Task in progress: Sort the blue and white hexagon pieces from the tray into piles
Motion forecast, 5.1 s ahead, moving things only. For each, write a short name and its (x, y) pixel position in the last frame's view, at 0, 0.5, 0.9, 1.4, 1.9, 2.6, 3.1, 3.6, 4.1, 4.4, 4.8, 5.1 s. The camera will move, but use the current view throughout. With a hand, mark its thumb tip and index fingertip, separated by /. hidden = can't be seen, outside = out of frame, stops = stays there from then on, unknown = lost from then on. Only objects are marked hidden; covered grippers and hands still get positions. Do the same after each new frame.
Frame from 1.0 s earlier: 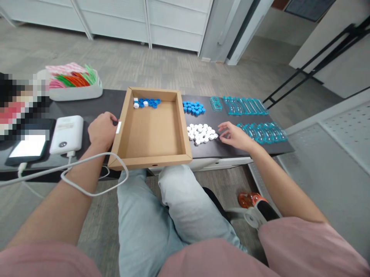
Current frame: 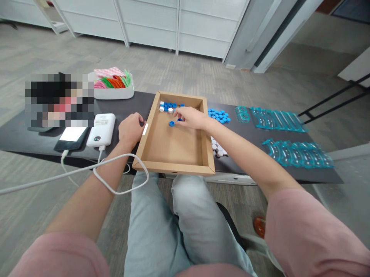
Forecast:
blue hexagon piece: (180, 120) (234, 105) (225, 113) hidden hidden hidden hidden hidden hidden hidden hidden hidden
blue hexagon piece: (172, 124) (172, 124) (172, 124) (172, 124) (172, 124) (225, 102) (228, 115) hidden hidden hidden hidden hidden
blue hexagon piece: (182, 106) (182, 106) (182, 106) (182, 106) (182, 106) (182, 106) (182, 106) (182, 106) (182, 110) (182, 113) (208, 93) (227, 105)
right hand: (177, 122)/(173, 119) (232, 106)/(235, 105) (225, 110)/(226, 111) (225, 110)/(223, 113) (205, 110)/(203, 111) (222, 102)/(218, 99) (227, 116)/(228, 115) (225, 108)/(223, 109) (183, 110)/(178, 108) (183, 114)/(178, 111) (204, 96)/(203, 93) (225, 106)/(225, 105)

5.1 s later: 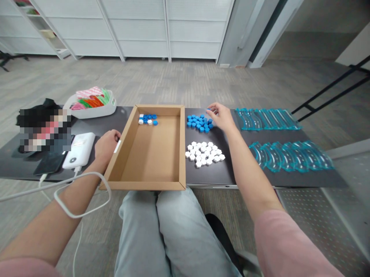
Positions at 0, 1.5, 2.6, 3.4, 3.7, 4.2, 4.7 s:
blue hexagon piece: (155, 123) (155, 123) (215, 125) hidden hidden hidden hidden
blue hexagon piece: (154, 117) (154, 117) (154, 117) (155, 118) (155, 123) (220, 121) (214, 128)
right hand: (206, 112)/(207, 111) (191, 109)/(189, 111) (218, 133)/(213, 126) (158, 123)/(156, 119) (157, 127)/(156, 127) (218, 124)/(217, 122) (215, 132)/(215, 127)

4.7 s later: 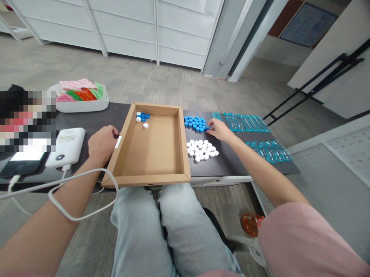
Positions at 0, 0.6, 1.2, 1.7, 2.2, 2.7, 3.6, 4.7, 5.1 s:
blue hexagon piece: (143, 120) (143, 120) (147, 122) (184, 109) (211, 122) (207, 123) hidden hidden hidden
blue hexagon piece: (147, 116) (147, 116) (151, 120) (150, 124) (150, 124) (150, 124) (185, 120) hidden hidden
right hand: (208, 131)/(209, 127) (181, 121)/(177, 118) (149, 125)/(147, 121) (181, 114)/(181, 108) (211, 124)/(211, 122) (207, 118)/(206, 118) (185, 124)/(181, 121) (180, 114)/(172, 112) (149, 121)/(145, 120)

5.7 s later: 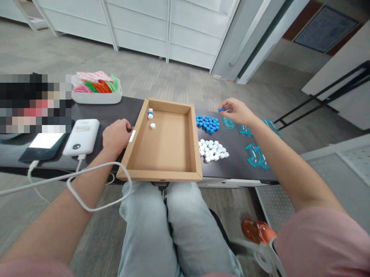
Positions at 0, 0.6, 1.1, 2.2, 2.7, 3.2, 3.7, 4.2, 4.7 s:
blue hexagon piece: (222, 110) (220, 128) hidden hidden hidden hidden hidden hidden hidden
blue hexagon piece: (150, 113) (150, 113) (150, 113) (189, 113) (219, 122) (221, 122) hidden hidden hidden
right hand: (218, 114)/(218, 111) (222, 128)/(224, 129) (175, 121)/(170, 119) (190, 117)/(186, 113) (221, 125)/(216, 120) (222, 123)/(218, 119) (219, 123)/(219, 122) (216, 120)/(215, 117) (208, 121)/(207, 115)

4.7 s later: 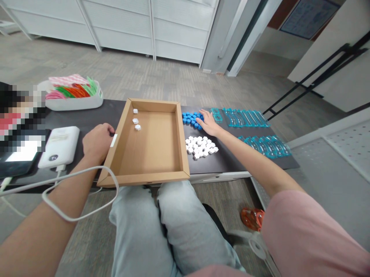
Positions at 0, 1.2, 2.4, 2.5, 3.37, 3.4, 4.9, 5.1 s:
white hexagon piece: (138, 127) (138, 127) (138, 127) (138, 127) (210, 131) (210, 132) hidden hidden
white hexagon piece: (135, 121) (135, 121) (135, 121) (135, 121) (135, 121) (135, 121) (138, 122) (144, 128)
white hexagon piece: (135, 111) (135, 111) (135, 111) (135, 111) (135, 111) (135, 111) (137, 118) (141, 125)
right hand: (195, 117)/(196, 111) (187, 129)/(190, 111) (167, 111)/(165, 107) (150, 129)/(148, 122) (210, 134)/(206, 132) (210, 135)/(207, 133) (137, 127)/(133, 120) (142, 132)/(139, 131)

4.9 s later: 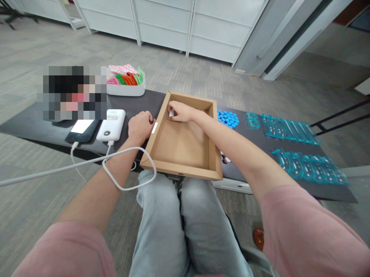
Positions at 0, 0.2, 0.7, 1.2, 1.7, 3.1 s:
white hexagon piece: (171, 115) (176, 121) (195, 138) (195, 138) (195, 138) (245, 145)
white hexagon piece: (172, 111) (175, 118) (203, 122) (242, 141) (235, 142) hidden
right hand: (170, 119)/(168, 112) (175, 125)/(171, 123) (199, 129)/(199, 123) (240, 143)/(240, 140) (237, 141)/(231, 139) (243, 147)/(241, 143)

